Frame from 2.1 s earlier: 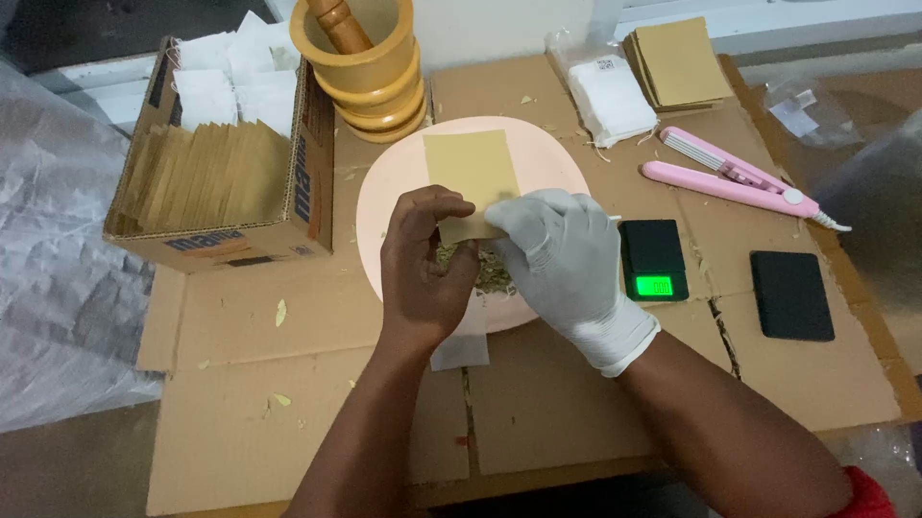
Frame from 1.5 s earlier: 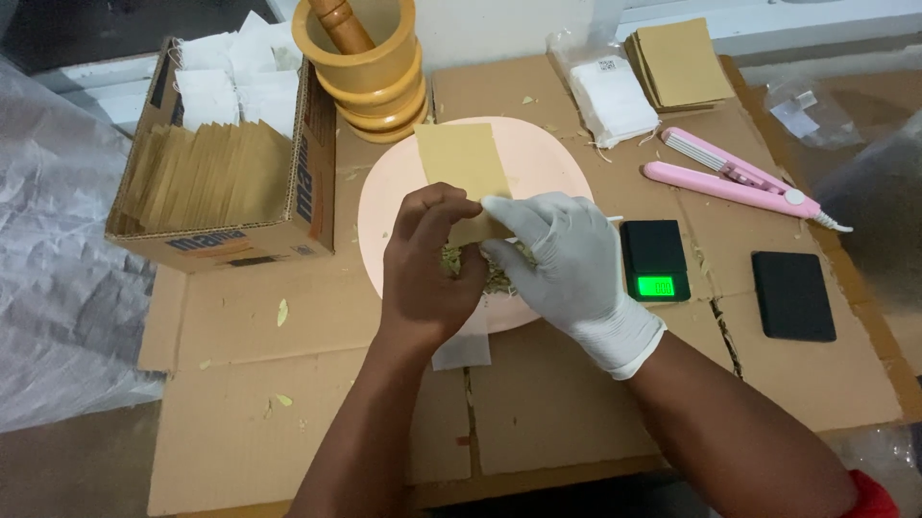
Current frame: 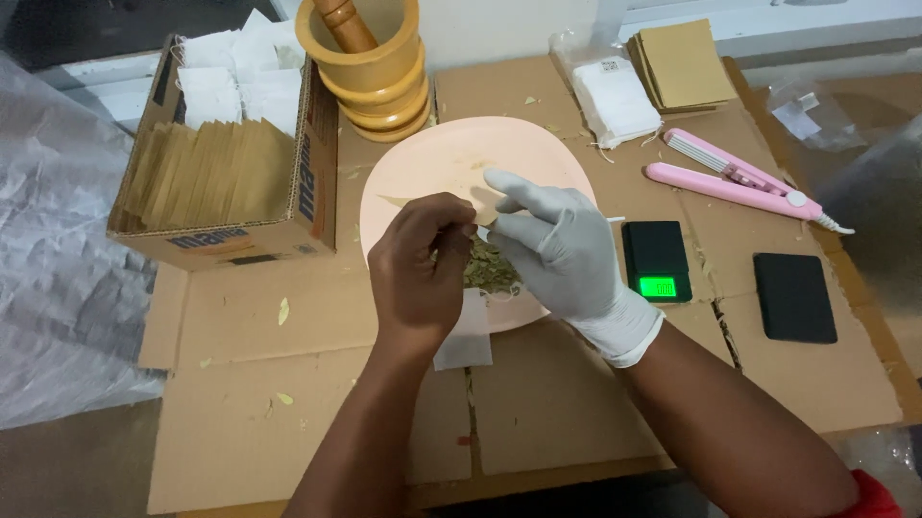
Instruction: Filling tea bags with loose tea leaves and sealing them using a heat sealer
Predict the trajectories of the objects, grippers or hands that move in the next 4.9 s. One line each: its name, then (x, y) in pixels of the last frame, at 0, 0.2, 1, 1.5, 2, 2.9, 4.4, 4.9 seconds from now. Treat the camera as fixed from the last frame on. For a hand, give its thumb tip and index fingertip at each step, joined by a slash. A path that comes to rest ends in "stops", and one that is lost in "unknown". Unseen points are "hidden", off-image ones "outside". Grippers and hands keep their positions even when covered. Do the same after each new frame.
brown paper envelope: (461, 210) (476, 209) (471, 207) (481, 211) (480, 222) (478, 206) (480, 240) (450, 224)
left hand: (455, 218)/(466, 213) (450, 211)/(456, 199) (457, 216)/(475, 209) (452, 210)/(446, 209) (433, 214)/(435, 200) (407, 204)/(396, 165) (491, 249)/(483, 189) (462, 259)/(448, 178)
right hand: (494, 224)/(490, 225) (513, 210)/(513, 206) (482, 244)/(480, 194) (477, 242)/(495, 156) (485, 243)/(486, 217) (494, 225)/(482, 206) (502, 249)/(485, 248) (529, 201)/(508, 172)

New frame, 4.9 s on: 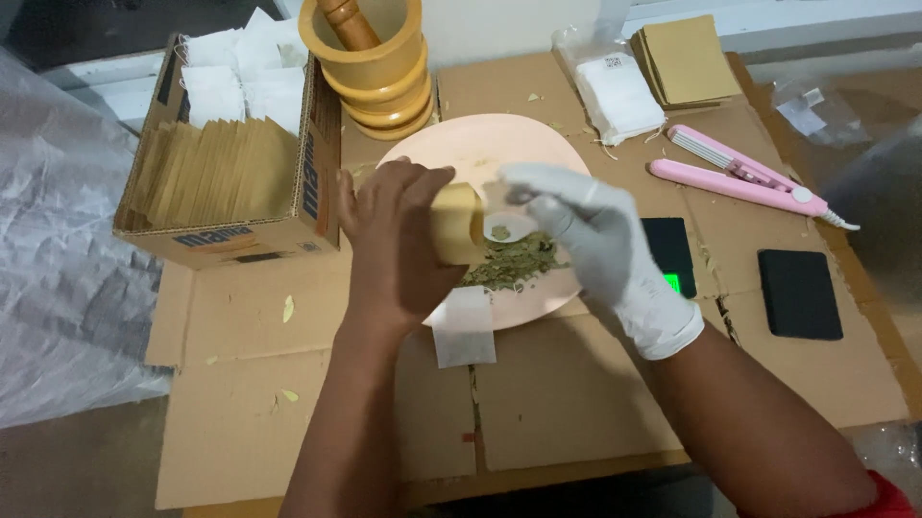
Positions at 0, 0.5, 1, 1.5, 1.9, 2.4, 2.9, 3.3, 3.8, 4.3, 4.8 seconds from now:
brown paper envelope: (454, 223) (423, 215) (421, 214) (413, 210) (412, 209) (413, 209) (420, 211) (445, 215) (461, 222) (426, 209) (459, 227)
white plastic spoon: (516, 226) (529, 226) (528, 222) (553, 199) (516, 228) (521, 224) (523, 227) (608, 207) stops
left hand: (466, 258)/(452, 177) (445, 242)/(417, 165) (442, 245)/(414, 162) (435, 243)/(405, 163) (438, 242)/(405, 160) (440, 238)/(405, 153) (447, 245)/(412, 161) (466, 256)/(438, 168) (471, 243)/(447, 164) (453, 253)/(411, 159) (478, 261)/(454, 164)
right hand: (533, 200)/(512, 171) (552, 242)/(559, 224) (554, 225)/(563, 222) (582, 202)/(577, 198) (539, 218)/(537, 219) (544, 226)/(536, 220) (547, 231)/(537, 219) (484, 238)/(478, 205) (490, 231)/(491, 186) (493, 227)/(486, 197) (496, 232)/(495, 200)

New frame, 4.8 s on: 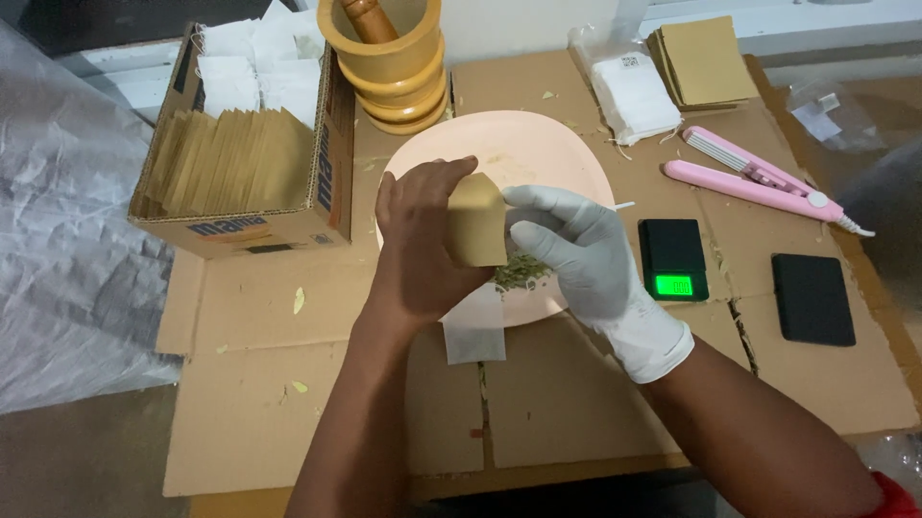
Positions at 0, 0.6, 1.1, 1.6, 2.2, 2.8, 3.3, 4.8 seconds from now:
brown paper envelope: (474, 222) (480, 225) (499, 232) (488, 178) (519, 168) (513, 156) (477, 211) (492, 218)
left hand: (491, 257)/(472, 159) (498, 260)/(479, 165) (491, 261)/(504, 180) (506, 227)/(473, 165) (506, 226)/(493, 224) (511, 235)/(507, 231) (463, 206)/(420, 149) (480, 226)/(484, 218)
right hand: (512, 228)/(511, 196) (502, 239)/(502, 197) (502, 247)/(486, 186) (551, 218)/(543, 160) (527, 223)/(524, 187) (539, 207)/(516, 211) (533, 227)/(524, 219) (504, 238)/(511, 207)

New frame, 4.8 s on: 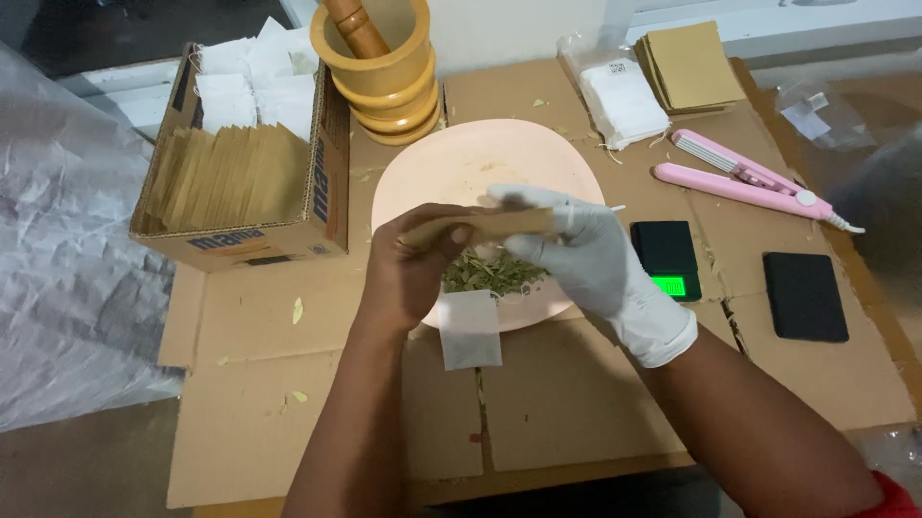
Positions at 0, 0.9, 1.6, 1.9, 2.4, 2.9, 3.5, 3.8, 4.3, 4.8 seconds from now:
brown paper envelope: (483, 224) (490, 234) (494, 254) (468, 235) (490, 256) (485, 252) (476, 236) (489, 247) (471, 257) (461, 255)
left hand: (472, 233)/(475, 224) (488, 285)/(471, 198) (488, 282)/(494, 204) (477, 258)/(466, 181) (483, 283)/(498, 207) (450, 293)/(479, 196) (388, 263)/(437, 184) (462, 284)/(490, 188) (460, 285)/(478, 210) (452, 282)/(471, 216)
right hand: (494, 243)/(500, 212) (515, 217)/(494, 218) (531, 250)/(483, 208) (505, 243)/(484, 253) (514, 255)/(519, 268) (537, 254)/(525, 265) (531, 252)/(496, 263) (526, 249)/(549, 274) (529, 246)/(502, 275) (521, 250)/(505, 271)

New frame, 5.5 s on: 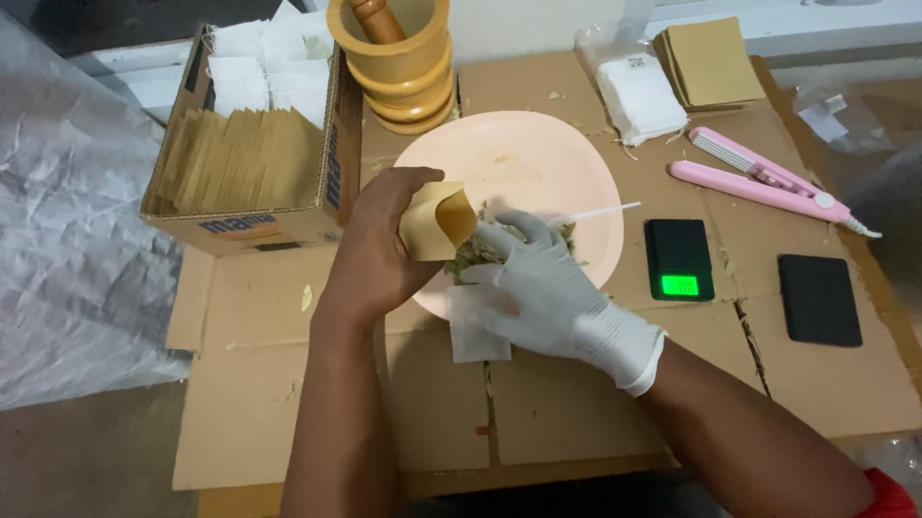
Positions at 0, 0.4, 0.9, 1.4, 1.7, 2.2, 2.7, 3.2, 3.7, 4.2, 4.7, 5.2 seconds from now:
brown paper envelope: (434, 222) (435, 222) (440, 219) (463, 222) (469, 225) (472, 224) (473, 223) (473, 222) (470, 224) (471, 217) (467, 214) (476, 219)
white tea bag: (477, 328) (479, 328) (519, 263) (557, 213) (560, 211) (562, 209) (562, 205) (562, 207) (559, 205) (565, 200) (552, 208) (543, 210)
left hand: (446, 252)/(442, 171) (443, 253)/(444, 174) (448, 246)/(442, 167) (464, 262)/(462, 175) (465, 270)/(469, 175) (470, 274)/(469, 172) (469, 273)/(469, 172) (474, 280)/(466, 174) (473, 277)/(466, 176) (474, 266)/(461, 173) (473, 256)/(454, 164) (484, 269)/(464, 171)
right hand: (477, 317)/(477, 281) (485, 315)/(470, 283) (508, 232)/(517, 231) (557, 186)/(563, 199) (564, 183)/(569, 199) (557, 182)/(561, 201) (560, 181)/(565, 199) (558, 184)/(560, 199) (565, 179)/(562, 192) (578, 182)/(572, 190) (557, 186)/(554, 193) (543, 190)/(545, 207)

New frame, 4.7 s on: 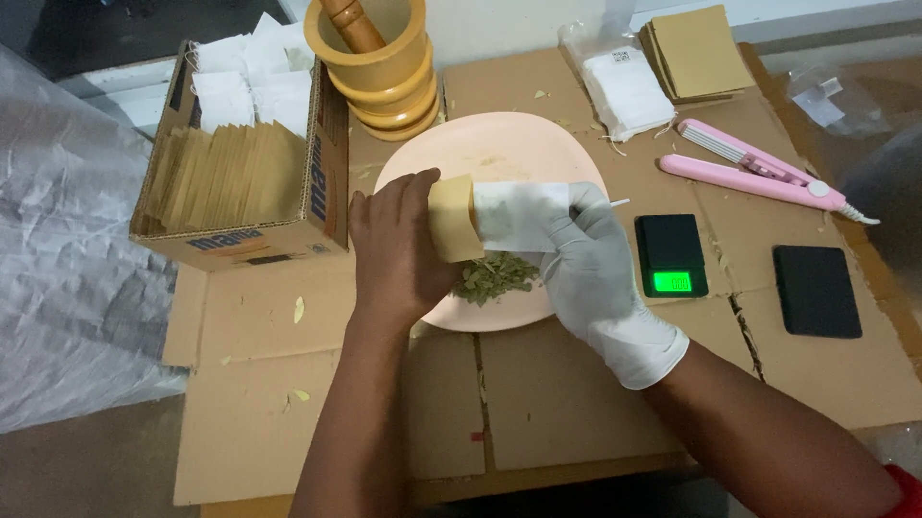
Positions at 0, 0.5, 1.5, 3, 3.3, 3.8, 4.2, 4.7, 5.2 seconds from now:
brown paper envelope: (452, 219) (461, 224) (475, 232) (473, 210) (462, 236) (428, 232) (424, 233) (436, 237) (451, 245)
left hand: (461, 260)/(435, 169) (472, 273)/(446, 176) (471, 284)/(458, 184) (422, 223)/(388, 172) (434, 227)/(401, 155) (381, 209)/(397, 162) (360, 203)/(394, 163) (359, 196)/(412, 175) (378, 203)/(433, 185)
right hand: (538, 188)/(536, 195) (523, 192)/(528, 209) (501, 218)/(520, 221) (508, 253)/(512, 208) (483, 268)/(490, 227) (480, 264)/(496, 199) (473, 272)/(480, 250) (470, 262)/(496, 270) (485, 269)/(464, 234)

